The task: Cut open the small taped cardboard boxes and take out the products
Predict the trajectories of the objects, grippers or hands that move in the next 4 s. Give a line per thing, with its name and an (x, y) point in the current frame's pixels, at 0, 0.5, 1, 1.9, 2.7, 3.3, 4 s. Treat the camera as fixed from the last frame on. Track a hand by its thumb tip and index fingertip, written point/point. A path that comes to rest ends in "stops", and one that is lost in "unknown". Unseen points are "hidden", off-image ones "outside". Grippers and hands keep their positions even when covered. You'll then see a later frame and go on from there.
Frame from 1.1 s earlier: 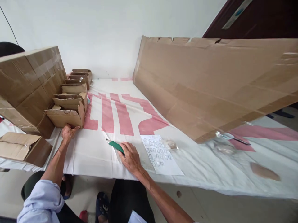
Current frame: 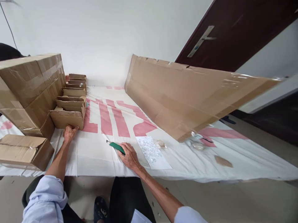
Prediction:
left hand: (76, 127)/(72, 126) (82, 141)/(79, 141) (106, 202)/(102, 200) outside/(110, 218) outside/(114, 219) (120, 217)/(119, 212) (109, 201)/(109, 203)

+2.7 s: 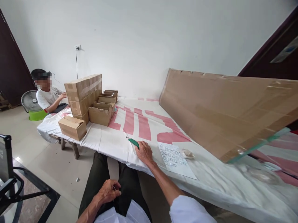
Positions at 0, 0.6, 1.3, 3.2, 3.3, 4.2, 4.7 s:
small taped cardboard box: (73, 128) (73, 128) (73, 128) (103, 138) (104, 140) (126, 144) (119, 136)
green utility knife: (134, 142) (132, 140) (136, 142) (146, 138) (145, 138) (134, 129) (134, 129)
left hand: (119, 195)/(121, 191) (127, 192)/(128, 190) (120, 170)/(119, 173) (97, 133)/(91, 127) (96, 132)/(91, 127) (111, 149)/(105, 129) (116, 141)/(107, 124)
right hand: (137, 146)/(135, 144) (137, 145)/(135, 143) (139, 146)/(138, 142) (148, 142)/(147, 138) (146, 140)/(145, 137) (137, 137)/(137, 133) (141, 123)/(139, 123)

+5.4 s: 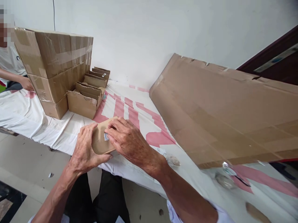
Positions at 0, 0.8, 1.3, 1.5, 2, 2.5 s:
small taped cardboard box: (105, 138) (106, 145) (103, 140) (104, 139) stops
left hand: (108, 155)/(100, 126) (114, 163)/(103, 131) (110, 158)/(103, 128) (108, 155)/(101, 128) stops
right hand: (110, 132)/(107, 137) (106, 140)/(107, 144) (108, 134)/(104, 138) (109, 132)/(105, 138) (109, 133)/(107, 138) (111, 130)/(108, 137)

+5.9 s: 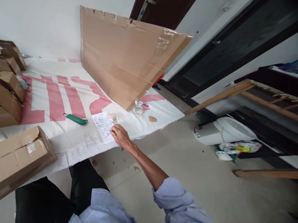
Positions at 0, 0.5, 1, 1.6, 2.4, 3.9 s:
small taped cardboard box: hidden (21, 167) (20, 170) (15, 173) (19, 170) (22, 168)
right hand: (112, 131)/(111, 134) (112, 134)/(109, 135) (74, 145)/(69, 144) (52, 151)/(48, 148) (48, 140)/(45, 136) (82, 128)/(82, 126)

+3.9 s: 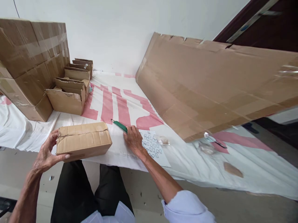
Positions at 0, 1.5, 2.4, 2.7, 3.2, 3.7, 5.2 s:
small taped cardboard box: (84, 141) (86, 143) (89, 143) (89, 143) (90, 143) (91, 141) (97, 150)
green utility knife: (121, 126) (106, 132) (93, 132) (112, 129) (124, 130) (128, 137) (131, 146)
left hand: (68, 154)/(63, 136) (71, 153)/(68, 134) (75, 156)/(71, 134) (75, 156)/(71, 135) (76, 155)/(73, 135) (77, 157)/(71, 130) (83, 162)/(76, 129)
right hand: (126, 133)/(125, 130) (109, 134)/(109, 136) (97, 132)/(97, 133) (115, 128)/(115, 130) (126, 130)/(125, 132) (132, 140)/(129, 135) (90, 148)/(87, 139)

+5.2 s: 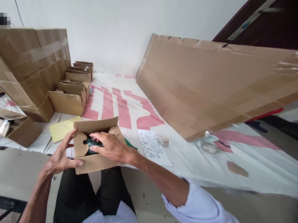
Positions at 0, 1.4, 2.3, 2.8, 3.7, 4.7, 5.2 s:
small taped cardboard box: (98, 149) (99, 147) (101, 147) (101, 147) (112, 153) (118, 152) (109, 148)
green can: (93, 145) (93, 145) (93, 145) (93, 145) (113, 147) (113, 148) (106, 144)
left hand: (84, 160)/(78, 129) (78, 139)/(72, 132) (77, 159)/(75, 134) (81, 161)/(76, 129) (93, 162)/(87, 133) (95, 162)/(91, 132) (89, 157)/(88, 142)
right hand: (91, 147)/(88, 139) (121, 135)/(121, 133) (121, 137)/(117, 132) (120, 135)/(117, 129) (119, 153)/(110, 138) (122, 155)/(112, 137) (114, 154)/(108, 134)

